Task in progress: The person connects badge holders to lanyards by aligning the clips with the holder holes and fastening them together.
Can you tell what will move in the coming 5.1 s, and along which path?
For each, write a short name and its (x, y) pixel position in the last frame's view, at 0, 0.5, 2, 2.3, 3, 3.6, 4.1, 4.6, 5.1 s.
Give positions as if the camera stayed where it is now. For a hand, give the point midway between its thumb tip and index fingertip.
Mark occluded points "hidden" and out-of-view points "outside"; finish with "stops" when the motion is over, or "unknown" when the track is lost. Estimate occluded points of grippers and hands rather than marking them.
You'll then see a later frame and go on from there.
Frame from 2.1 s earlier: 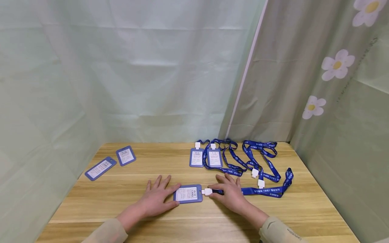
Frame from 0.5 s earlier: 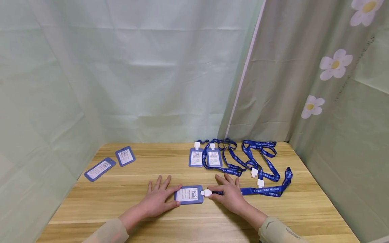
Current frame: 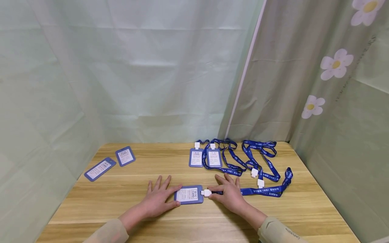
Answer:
blue badge holder: hidden hidden (176, 196) (167, 193) (155, 185) (154, 178) (153, 177) (153, 177) (155, 173)
blue lanyard with white clip: (258, 192) hidden (246, 192) (237, 193) (218, 193) (210, 187) (205, 183) (205, 183) (198, 179)

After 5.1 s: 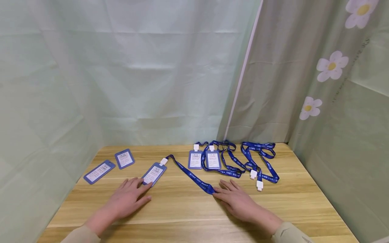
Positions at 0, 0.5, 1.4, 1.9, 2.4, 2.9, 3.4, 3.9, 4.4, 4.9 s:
blue badge holder: (154, 175) (159, 170) (165, 167) (174, 163) (176, 162) stops
blue lanyard with white clip: (197, 181) (195, 178) (197, 179) (202, 174) (203, 170) stops
left hand: (145, 190) (156, 184) (157, 182) (166, 177) unknown
right hand: (210, 198) (202, 192) (210, 192) (210, 186) (211, 181) (211, 178) (214, 181) (228, 180) (246, 180) (256, 181)

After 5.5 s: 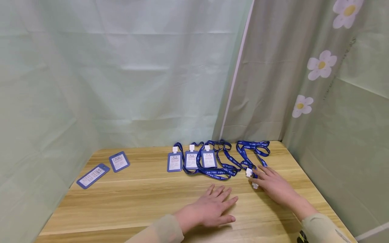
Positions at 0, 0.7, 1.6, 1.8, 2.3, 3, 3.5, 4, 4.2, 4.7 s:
blue lanyard with white clip: (245, 153) (247, 153) (274, 140) (283, 138) (305, 155) (289, 192) (278, 194) stops
right hand: (248, 182) (243, 178) (294, 114) (311, 101) (325, 99) (239, 183) (222, 192) (226, 194) (225, 194) (221, 195)

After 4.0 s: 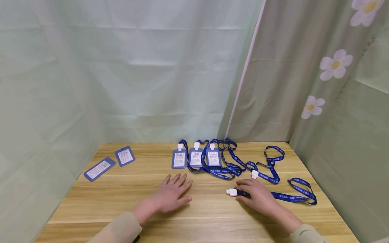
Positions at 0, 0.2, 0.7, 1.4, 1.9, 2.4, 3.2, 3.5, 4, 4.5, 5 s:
blue badge holder: (125, 156) (125, 156) (125, 156) (125, 156) (125, 157) (131, 161) (139, 165) (139, 164) (147, 173) (153, 177) (157, 181)
left hand: (185, 189) (172, 183) (143, 172) unknown
right hand: (229, 193) (228, 193) (225, 195) stops

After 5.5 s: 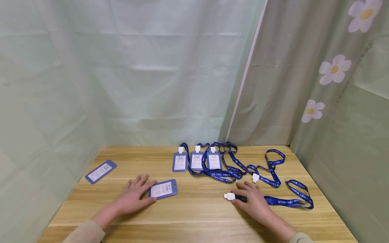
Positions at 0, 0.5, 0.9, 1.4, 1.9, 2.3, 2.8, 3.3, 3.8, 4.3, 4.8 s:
blue lanyard with white clip: (282, 202) (281, 202) (278, 202) (273, 202) (272, 201) (268, 202) (265, 201) stops
blue badge holder: (163, 190) (173, 195) (177, 196) (183, 198) (189, 199) stops
left hand: (149, 190) (159, 196) unknown
right hand: (225, 197) (224, 197) (221, 198) (216, 198) (215, 198) (210, 199) (207, 199) stops

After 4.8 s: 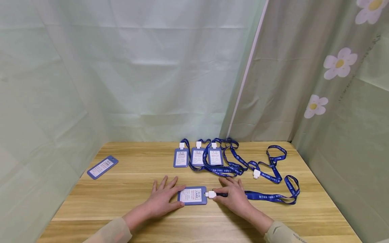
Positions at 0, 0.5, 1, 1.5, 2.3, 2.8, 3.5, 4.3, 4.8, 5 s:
blue lanyard with white clip: (265, 197) (265, 197) (265, 197) (265, 197) (265, 197) (264, 197) (263, 197) (233, 198) (211, 196) (207, 193)
blue badge holder: (192, 196) (192, 196) (192, 196) (192, 196) (192, 196) (192, 195) (191, 195) (162, 191) (147, 184) (145, 183)

